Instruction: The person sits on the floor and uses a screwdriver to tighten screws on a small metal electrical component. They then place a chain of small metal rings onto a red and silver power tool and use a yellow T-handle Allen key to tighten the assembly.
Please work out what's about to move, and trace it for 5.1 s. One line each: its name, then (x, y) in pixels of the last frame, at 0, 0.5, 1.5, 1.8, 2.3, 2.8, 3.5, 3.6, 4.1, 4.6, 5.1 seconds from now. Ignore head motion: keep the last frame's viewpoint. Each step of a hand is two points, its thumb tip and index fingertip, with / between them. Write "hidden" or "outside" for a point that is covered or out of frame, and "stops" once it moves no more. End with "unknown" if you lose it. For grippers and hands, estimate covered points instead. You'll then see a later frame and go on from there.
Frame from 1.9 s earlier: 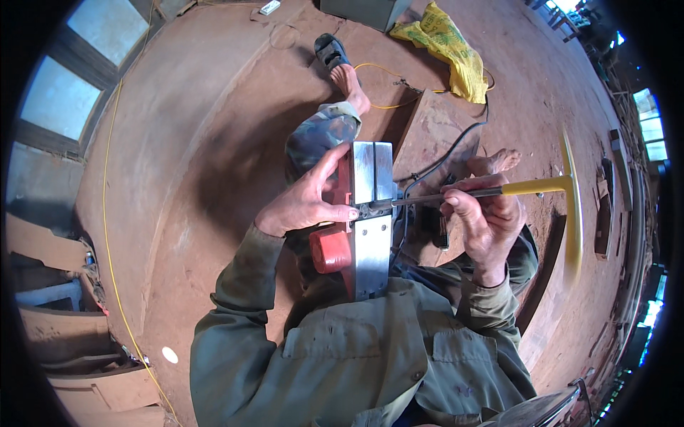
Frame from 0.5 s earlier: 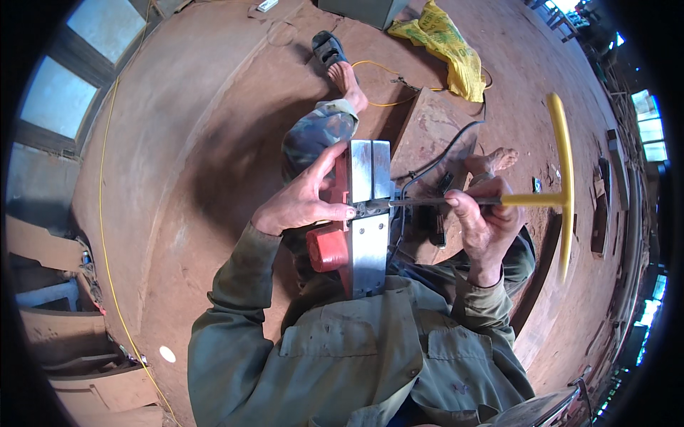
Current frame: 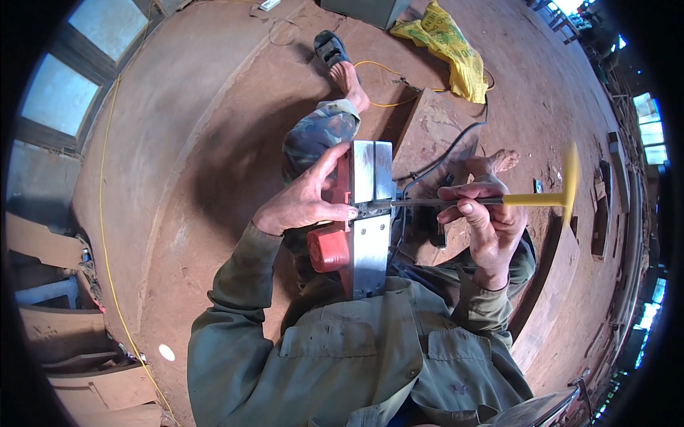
yellow T-handle wrench: (497, 201) (516, 214) (495, 225) (497, 216) (494, 195) (494, 195) (492, 200) (492, 199) (492, 192) (486, 191) (494, 205)
right hand: (461, 201)/(459, 195) (499, 207)/(489, 201) (472, 231)/(464, 221) (459, 221)/(460, 210) (478, 208)/(476, 182) (469, 202)/(479, 170) (477, 202)/(481, 171) (477, 205)/(474, 182) (465, 195)/(479, 169) (453, 192)/(467, 188) (474, 205)/(463, 197)

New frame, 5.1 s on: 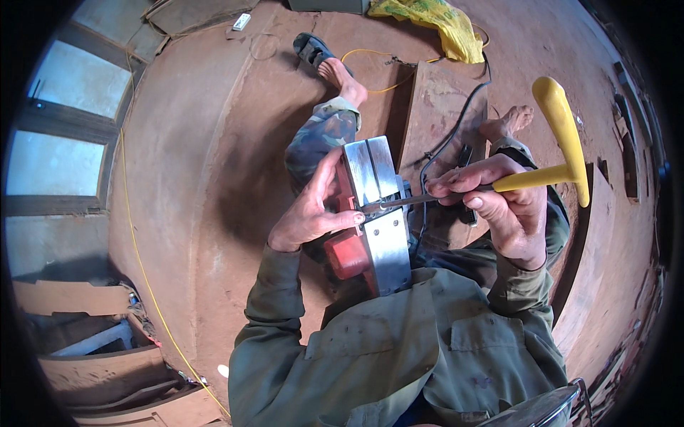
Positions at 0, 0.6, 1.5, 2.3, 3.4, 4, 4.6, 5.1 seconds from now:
yellow T-handle wrench: (492, 186) (550, 192) (499, 258) (512, 241) (508, 252) (504, 245) (530, 233) (518, 239)
right hand: (467, 191)/(455, 183) (560, 193)/(551, 182) (489, 318)/(489, 260) (536, 260)/(535, 242) (540, 275)/(530, 259) (538, 266)/(531, 244) (549, 255)/(550, 233) (538, 260)/(536, 239)

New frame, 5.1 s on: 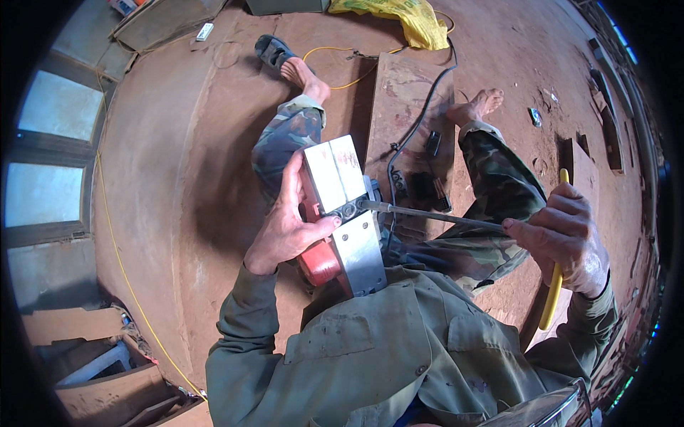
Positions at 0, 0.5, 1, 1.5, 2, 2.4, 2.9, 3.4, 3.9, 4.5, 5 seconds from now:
yellow T-handle wrench: (492, 225) (486, 236) (486, 231) (482, 239) (502, 221) (490, 228) (488, 227) (487, 225) (475, 227) (487, 244) (480, 240)
left hand: (338, 222)/(303, 147) (337, 220)/(305, 147) (335, 221)/(304, 147) (337, 222)/(305, 149) (335, 224)/(302, 148) (337, 224)/(305, 148) (336, 224)/(305, 148) (336, 224)/(305, 149) (337, 230)/(303, 158) (334, 227)/(314, 146) (337, 227)/(318, 147)
right hand: (517, 245)/(511, 224) (521, 265)/(510, 240) (523, 255)/(510, 236) (512, 260)/(505, 238) (531, 247)/(525, 223) (524, 251)/(514, 228) (522, 252)/(512, 227) (524, 257)/(508, 228) (512, 243)/(508, 221) (512, 278)/(519, 243) (503, 267)/(504, 242)

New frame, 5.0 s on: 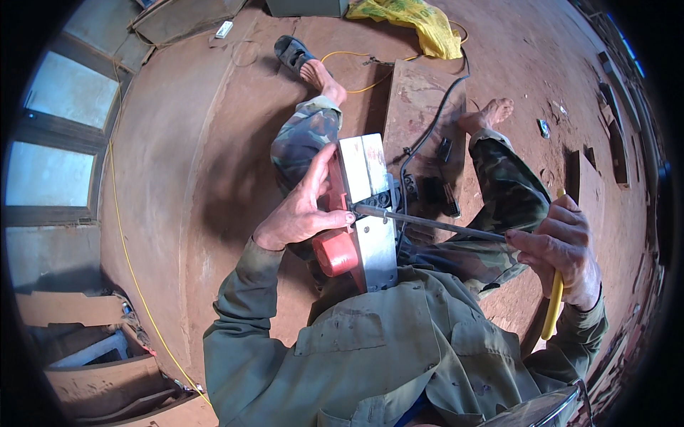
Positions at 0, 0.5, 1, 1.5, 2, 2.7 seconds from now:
yellow T-handle wrench: (489, 236) (488, 237) (486, 238) (483, 248) (483, 241) (493, 246)
right hand: (511, 263)/(512, 237) (512, 266)/(511, 237) (514, 266)/(511, 238) (523, 278)/(506, 257) (503, 263)/(509, 241) (518, 263)/(516, 248)

